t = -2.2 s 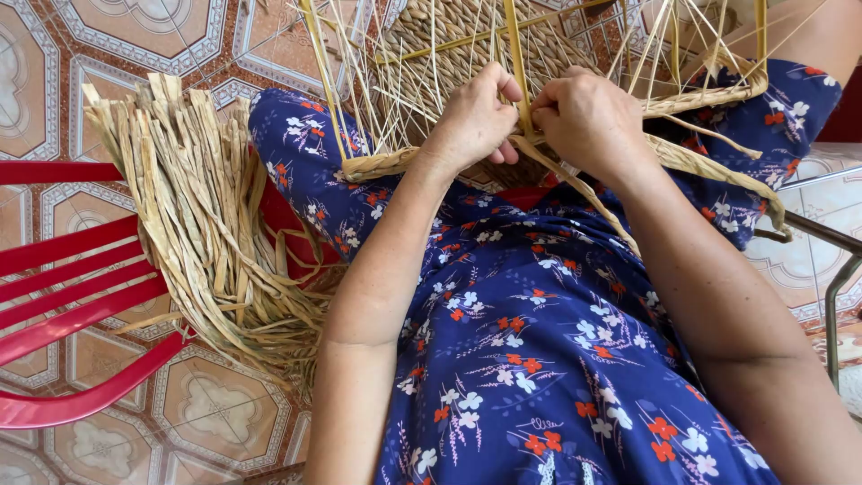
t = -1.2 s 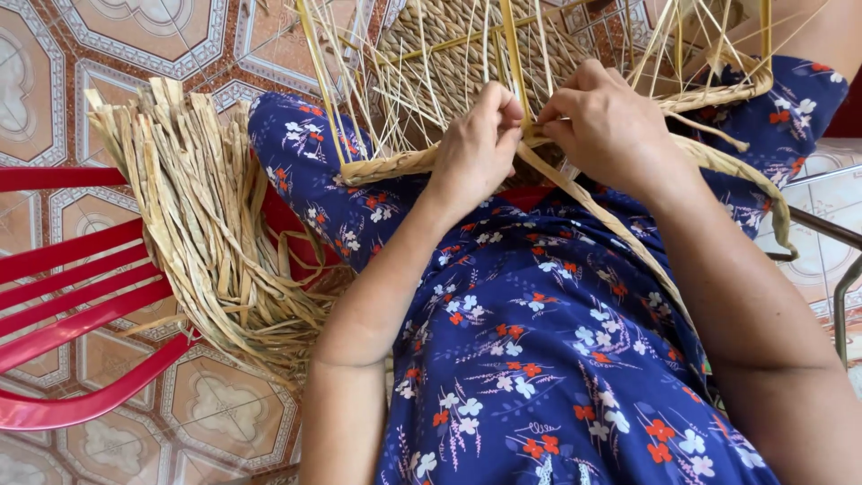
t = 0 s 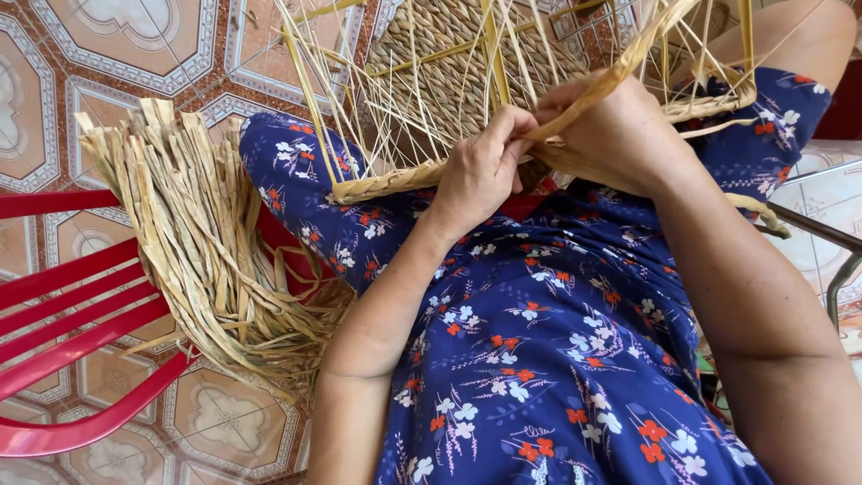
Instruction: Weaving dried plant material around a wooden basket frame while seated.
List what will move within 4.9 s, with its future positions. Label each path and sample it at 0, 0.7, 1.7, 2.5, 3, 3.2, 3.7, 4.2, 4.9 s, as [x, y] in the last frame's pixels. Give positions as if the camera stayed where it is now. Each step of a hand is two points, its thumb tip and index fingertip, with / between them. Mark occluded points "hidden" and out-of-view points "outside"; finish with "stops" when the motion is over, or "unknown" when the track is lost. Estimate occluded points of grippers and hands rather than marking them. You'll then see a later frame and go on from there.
long dried weaving strand: [613, 78] [707, 74] [654, 67] [723, 117] [642, 137] [658, 128] [672, 151] [696, 83] [695, 59]
left hand: [530, 137]/[528, 131] [553, 151]/[565, 128] [557, 132]/[545, 131] [556, 130]/[553, 129] [554, 110]/[561, 116] [512, 129]/[509, 128] [566, 123]/[570, 122] [574, 134]/[567, 129] [582, 114]/[573, 117]
right hand: [535, 143]/[549, 127] [637, 125]/[638, 83] [591, 157]/[586, 149] [651, 111]/[620, 115] [631, 137]/[660, 126] [665, 134]/[682, 133] [631, 159]/[618, 144] [614, 122]/[612, 110] [659, 141]/[642, 119]

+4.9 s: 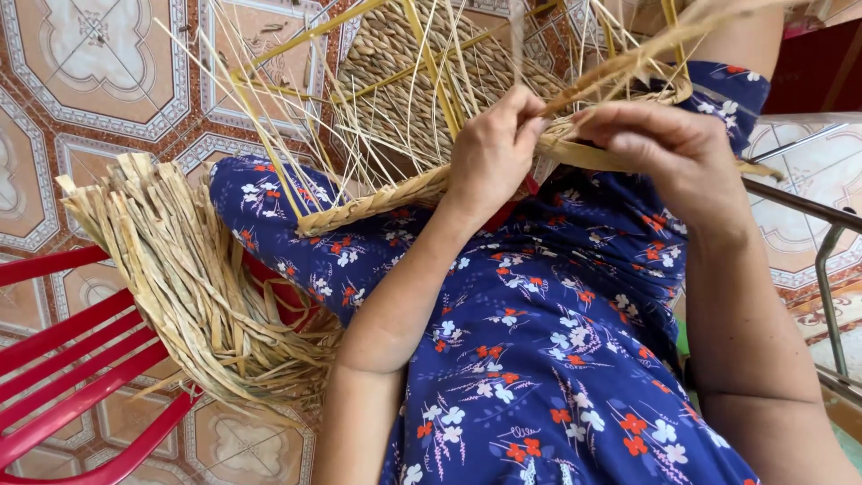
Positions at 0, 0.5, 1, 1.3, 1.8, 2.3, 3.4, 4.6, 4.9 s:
long dried weaving strand: [646, 54] [627, 75] [667, 86] [712, 136] [648, 167] [683, 102] [623, 134] [659, 54] [634, 78]
left hand: [544, 117]/[536, 120] [545, 129]/[544, 127] [564, 142]/[544, 100] [547, 129]/[547, 123] [567, 147]/[568, 123] [560, 138]/[550, 132] [570, 122]/[574, 125] [577, 126]/[567, 122] [578, 127]/[573, 108]
right hand: [616, 140]/[597, 120] [566, 129]/[576, 108] [581, 115]/[603, 109] [648, 123]/[656, 126] [693, 191]/[687, 166] [594, 140]/[582, 116] [637, 135]/[654, 125] [617, 156]/[616, 148] [603, 93]/[606, 101]

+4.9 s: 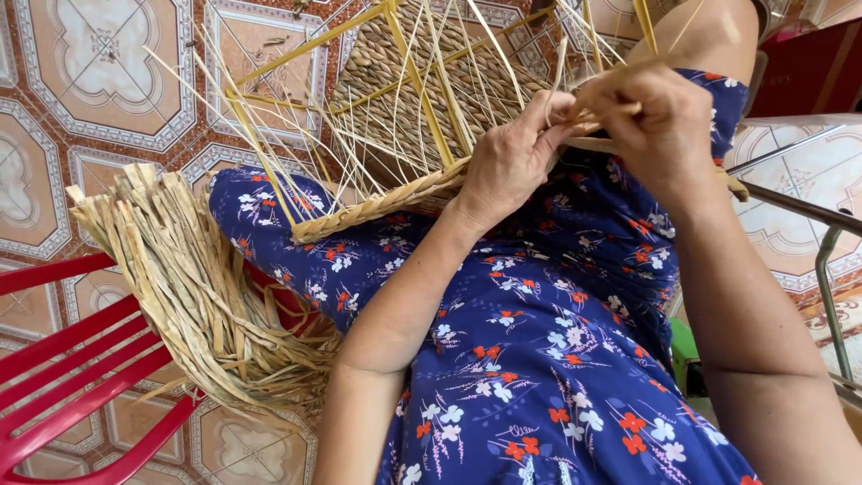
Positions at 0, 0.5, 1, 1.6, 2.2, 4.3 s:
partly woven basket with yellow frame: [434, 102] [443, 105] [437, 109] [436, 116] [478, 85] [428, 113]
long dried weaving strand: [626, 78] [654, 63] [632, 126] [643, 153] [707, 136] [638, 174]
left hand: [573, 127]/[568, 109] [583, 117]/[582, 110] [592, 114]/[579, 128] [310, 204]/[300, 189] [136, 294]/[131, 288] [553, 144]/[549, 126]
right hand: [597, 93]/[600, 102] [596, 96]/[597, 90] [617, 134]/[638, 115] [696, 120]/[695, 115] [735, 120]/[718, 129] [709, 161]/[723, 138]

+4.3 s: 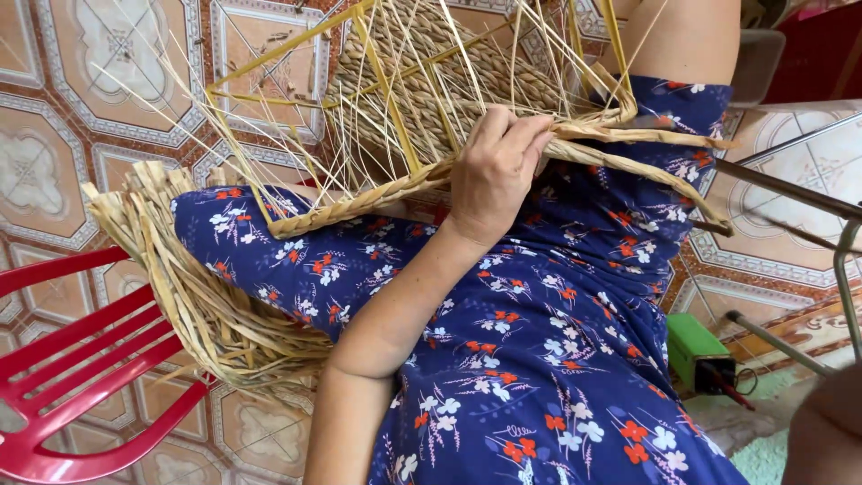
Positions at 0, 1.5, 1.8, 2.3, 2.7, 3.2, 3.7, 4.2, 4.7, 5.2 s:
long dried weaving strand: [640, 168] [608, 192] [632, 124] [652, 160] [692, 71] [635, 136] [648, 141] [624, 116] [689, 60] [690, 154]
left hand: [550, 137]/[545, 119] [532, 138]/[523, 132] [558, 151]/[549, 139] [540, 139]/[534, 132] [548, 122]/[545, 123] [568, 132]/[574, 124] [539, 152]/[533, 125] [575, 136]/[573, 126] [564, 127]/[567, 120] [568, 137]/[570, 127]
right hand: [714, 154]/[729, 129] [583, 194]/[590, 181] [600, 124]/[596, 117] [554, 141]/[553, 104] [640, 130]/[616, 127] [639, 140]/[652, 115] [588, 198]/[606, 185] [630, 111]/[636, 112] [586, 162]/[598, 151] [601, 124]/[595, 117]

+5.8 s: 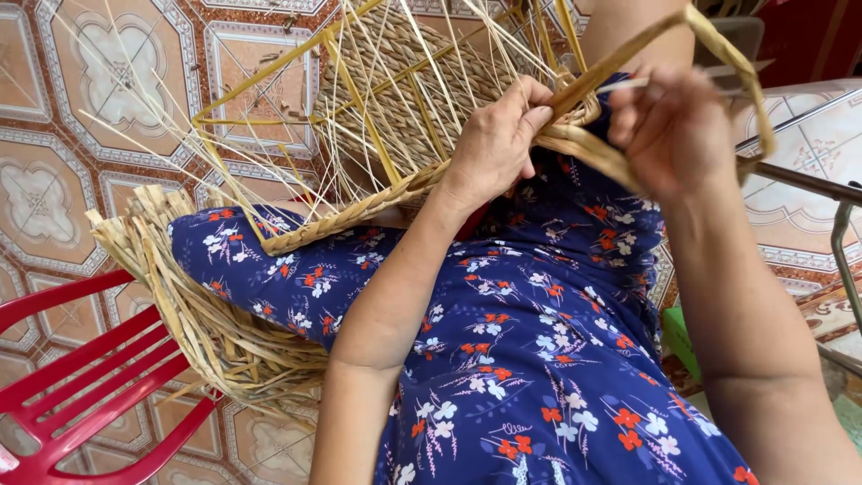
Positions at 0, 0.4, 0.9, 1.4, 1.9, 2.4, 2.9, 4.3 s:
long dried weaving strand: [680, 20] [642, 115] [632, 116] [702, 91] [655, 74] [567, 43] [567, 35] [597, 51]
left hand: [552, 109]/[551, 104] [571, 113]/[573, 108] [581, 103]/[575, 89] [588, 111]/[584, 105] [592, 102]/[575, 96] [594, 111]/[576, 114] [587, 94]/[571, 102] [550, 115]/[553, 85]
right hand: [667, 66]/[655, 77] [612, 110]/[615, 85] [600, 125]/[620, 118] [620, 101]/[629, 92] [627, 131]/[635, 104] [596, 81]/[599, 69] [609, 91]/[615, 76] [635, 77]/[633, 57]

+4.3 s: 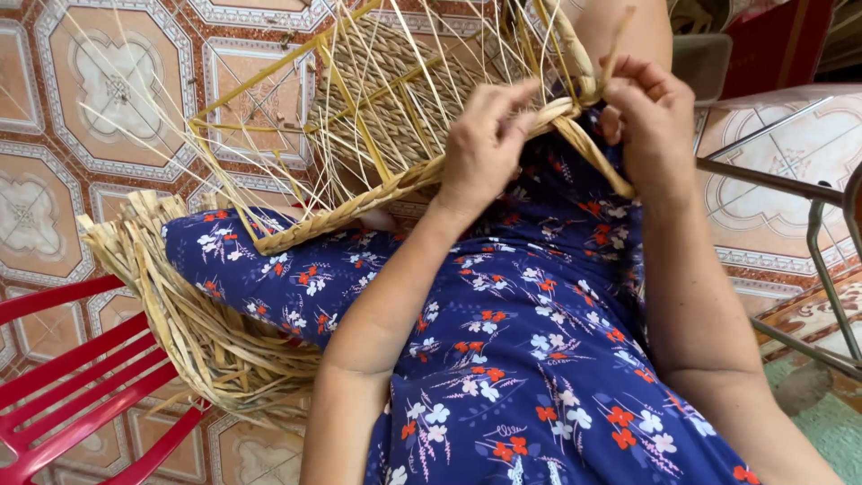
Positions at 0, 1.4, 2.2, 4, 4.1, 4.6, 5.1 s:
partly woven basket with yellow frame: [397, 115] [404, 109] [395, 109] [410, 124] [428, 151] [432, 180] [393, 239]
long dried weaving strand: [576, 54] [653, 98] [680, 86] [314, 229] [407, 277] [428, 255] [441, 287]
left hand: [534, 115]/[536, 86] [520, 107]/[514, 102] [555, 96]/[561, 88] [239, 255]/[232, 252] [273, 275]/[262, 269] [333, 302]/[307, 293] [328, 301]/[310, 302]
right hand: [613, 78]/[610, 59] [665, 84]/[655, 84] [733, 109]/[699, 122] [641, 73]/[624, 56] [638, 102]/[617, 95] [627, 170]/[621, 129] [464, 326]/[428, 321]

